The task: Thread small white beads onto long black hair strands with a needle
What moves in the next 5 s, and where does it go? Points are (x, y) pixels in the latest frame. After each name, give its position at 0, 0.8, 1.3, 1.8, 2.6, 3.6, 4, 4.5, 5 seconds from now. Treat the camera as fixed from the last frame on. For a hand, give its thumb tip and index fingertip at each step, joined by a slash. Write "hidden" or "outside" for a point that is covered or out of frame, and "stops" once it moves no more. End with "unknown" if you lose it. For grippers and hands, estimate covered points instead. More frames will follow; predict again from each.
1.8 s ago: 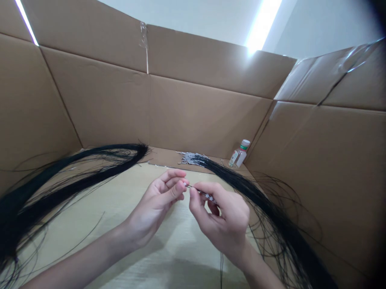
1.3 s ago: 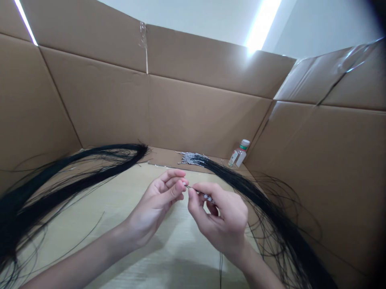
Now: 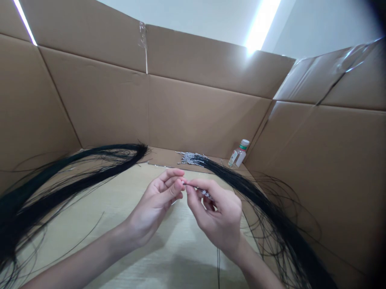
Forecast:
black strand with white beads: (206, 193) (207, 197) (203, 201) (201, 202) (203, 204) (205, 198) (199, 195) (198, 194) (198, 201)
small white bead: (183, 181) (182, 185) (182, 186) (182, 186) (183, 190) (185, 187) (180, 181) stops
left hand: (183, 180)/(181, 174) (184, 183)/(180, 177) (186, 187)/(180, 179) (184, 186)/(180, 178) (185, 190)/(178, 183) (185, 187)/(176, 179) (179, 181)/(167, 172) (181, 185)/(171, 174) (181, 183)/(166, 172)
right hand: (189, 189)/(185, 187) (188, 188)/(186, 189) (185, 191)/(185, 189) (185, 193)/(185, 192) (187, 195)/(185, 194) (191, 188)/(193, 202) (187, 188)/(187, 186) (186, 187)/(185, 191) (193, 185)/(189, 186)

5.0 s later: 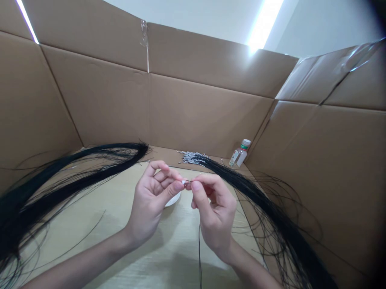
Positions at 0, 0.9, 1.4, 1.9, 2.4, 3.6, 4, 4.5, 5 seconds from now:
black strand with white beads: (200, 201) (205, 204) (199, 225) (191, 199) (172, 167) (181, 172) (185, 181) (183, 190) (182, 199)
left hand: (183, 182)/(167, 171) (187, 183)/(173, 173) (183, 180)/(170, 167) (180, 172)/(157, 163) (154, 148)/(133, 145) (167, 171)/(167, 177) (174, 184)/(173, 191) (176, 197)/(195, 185) (182, 186)/(194, 188)
right hand: (194, 184)/(190, 185) (195, 189)/(192, 196) (190, 187)/(186, 190) (186, 178)/(186, 185) (183, 183)/(188, 185) (194, 174)/(196, 183) (194, 188)/(197, 194) (186, 197)/(189, 201) (183, 204)/(189, 204)

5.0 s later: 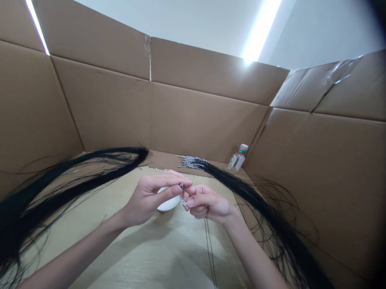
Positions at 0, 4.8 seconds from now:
left hand: (184, 189)/(195, 190) (85, 254)/(105, 228)
right hand: (185, 206)/(190, 207) (121, 149)/(166, 185)

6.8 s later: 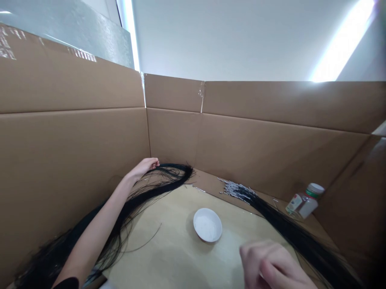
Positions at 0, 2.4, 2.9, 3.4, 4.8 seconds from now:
pair of thin black strands: hidden (199, 276) (211, 287) (208, 285) (224, 277)
left hand: (164, 160)/(164, 160) (163, 155)/(160, 162) (220, 204)/(217, 230) (211, 203)/(221, 231) (217, 205)/(225, 217)

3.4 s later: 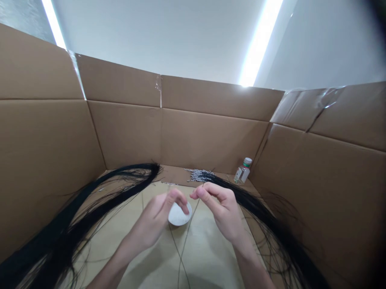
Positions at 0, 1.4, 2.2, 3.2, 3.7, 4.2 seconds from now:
pair of thin black strands: (181, 253) (193, 241) (185, 267) (187, 243) (192, 241) (202, 236)
left hand: (177, 189)/(188, 209) (183, 189)/(190, 197) (210, 232)/(218, 227) (159, 177)/(200, 198) (184, 183)/(200, 194) (199, 179)/(200, 188)
right hand: (197, 188)/(192, 202) (188, 221)/(184, 228) (232, 212)/(231, 235) unknown

